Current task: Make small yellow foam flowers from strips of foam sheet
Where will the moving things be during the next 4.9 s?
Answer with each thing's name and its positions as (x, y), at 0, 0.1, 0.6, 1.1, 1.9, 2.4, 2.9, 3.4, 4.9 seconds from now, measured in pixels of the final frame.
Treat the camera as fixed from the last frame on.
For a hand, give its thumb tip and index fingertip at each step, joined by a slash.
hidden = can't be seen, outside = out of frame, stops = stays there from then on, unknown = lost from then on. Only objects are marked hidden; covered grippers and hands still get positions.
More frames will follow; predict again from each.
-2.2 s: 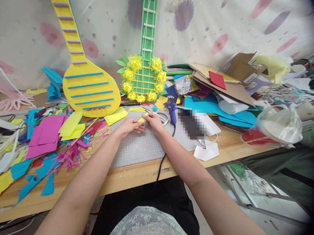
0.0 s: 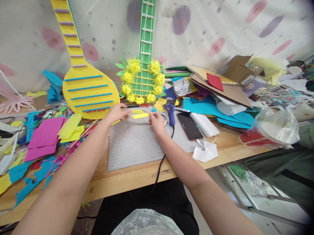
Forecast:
folded yellow foam strip: (141, 116) (143, 113) (150, 108) (138, 110) (136, 113) stops
folded yellow foam strip: hidden hidden hidden (123, 112) (126, 118) (129, 128) (132, 127) (132, 124) (133, 128)
left hand: (134, 112)/(131, 110) (134, 111)/(132, 107) (134, 113)/(137, 110) (125, 114)/(124, 111) (130, 120)/(127, 119) (132, 122)/(130, 119) (136, 125)/(133, 123) (130, 121)/(129, 121) (134, 123)/(132, 124)
right hand: (149, 112)/(151, 116) (153, 111)/(153, 115) (160, 107)/(160, 112) (145, 106)/(147, 108) (130, 123)/(133, 116) (135, 129)/(132, 122) (135, 120)/(139, 113) (135, 121)/(138, 116) (133, 124)/(137, 119)

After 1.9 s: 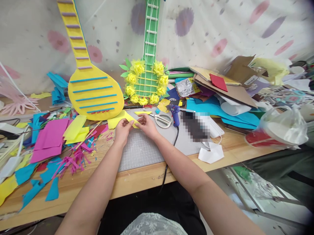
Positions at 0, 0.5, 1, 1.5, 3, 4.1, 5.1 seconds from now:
folded yellow foam strip: (130, 119) (134, 128) (137, 128) (137, 125) (137, 130) (141, 122) (146, 118)
left hand: (134, 121)/(131, 120) (136, 122)/(134, 120) (141, 126)/(137, 124) (135, 122)/(133, 122) (139, 124)/(137, 125) (143, 125)/(141, 130) (144, 122)/(143, 125)
right hand: (135, 124)/(137, 117) (139, 130)/(137, 122) (139, 121)/(143, 114) (140, 122)/(143, 117) (138, 124)/(141, 119) (141, 117)/(144, 121) (139, 119)/(144, 123)

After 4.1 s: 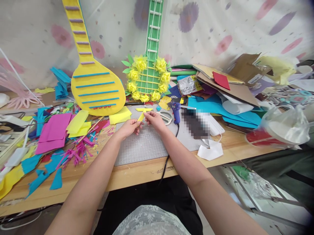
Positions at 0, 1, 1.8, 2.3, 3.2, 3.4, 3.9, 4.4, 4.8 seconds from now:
folded yellow foam strip: (141, 117) (147, 114) (146, 115) (146, 108) (143, 112) stops
yellow foam sheet: hidden hidden hidden (128, 113) (130, 120) (135, 123) (134, 124) stops
left hand: (144, 121)/(141, 126) (145, 119)/(144, 121) (141, 118)/(141, 119) (128, 110)/(128, 109) (128, 128)/(130, 119) (132, 129)/(134, 117) (129, 128)/(128, 118) (131, 129)/(127, 118) (132, 131)/(126, 116)
right hand: (142, 113)/(145, 117) (140, 115)/(145, 119) (148, 108)/(152, 114) (152, 107)/(155, 109) (146, 112)/(147, 108) (139, 127)/(137, 119) (143, 126)/(141, 117) (144, 128)/(142, 119) (141, 128)/(145, 127)

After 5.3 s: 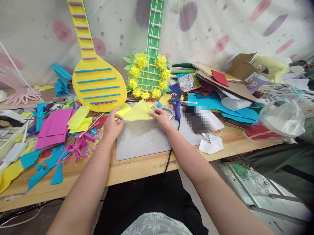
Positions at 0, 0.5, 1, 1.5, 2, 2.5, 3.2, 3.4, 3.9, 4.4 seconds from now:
yellow foam sheet: (138, 112) (136, 121) (139, 121) (138, 121) (131, 115) (127, 111) (112, 110) (112, 110) (114, 111) (107, 109)
white-handled scissors: (166, 112) (166, 112) (160, 111) (163, 112) (164, 111) (141, 105) (145, 111) (144, 112) (142, 112) (147, 113)
left hand: (122, 121)/(120, 110) (121, 119)/(122, 110) (135, 120)/(131, 112) (136, 122)/(132, 113) (129, 116)/(118, 106) (127, 114)/(122, 108) (112, 111)/(110, 107) (112, 111)/(110, 108) (116, 111)/(112, 107) (108, 111)/(104, 106)
right hand: (148, 112)/(152, 115) (142, 120)/(141, 119) (166, 115)/(163, 110) (166, 117)/(167, 114) (160, 113)/(161, 104) (133, 110)/(139, 102) (142, 116)/(149, 110) (143, 117)/(148, 110) (142, 118)/(146, 110) (145, 114)/(147, 118)

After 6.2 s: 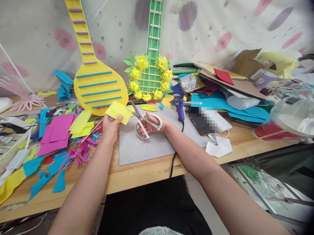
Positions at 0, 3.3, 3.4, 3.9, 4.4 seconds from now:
yellow foam sheet: (119, 112) (128, 115) (129, 115) (130, 117) (132, 117)
left hand: (123, 116)/(115, 110) (127, 117)/(123, 115) (127, 117)/(123, 115) (129, 117)/(125, 116) (132, 118)/(128, 116)

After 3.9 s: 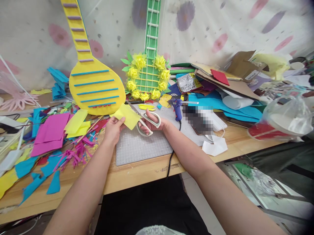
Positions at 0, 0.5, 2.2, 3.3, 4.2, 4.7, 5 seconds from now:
yellow foam sheet: (127, 116) (129, 117) (104, 109) (140, 120) (139, 123) stops
white-handled scissors: (144, 120) (144, 120) (157, 106) (165, 113) stops
left hand: (126, 117)/(122, 115) (129, 118)/(125, 116) (105, 112)/(106, 109) (133, 127)/(134, 118) (132, 124)/(128, 113) stops

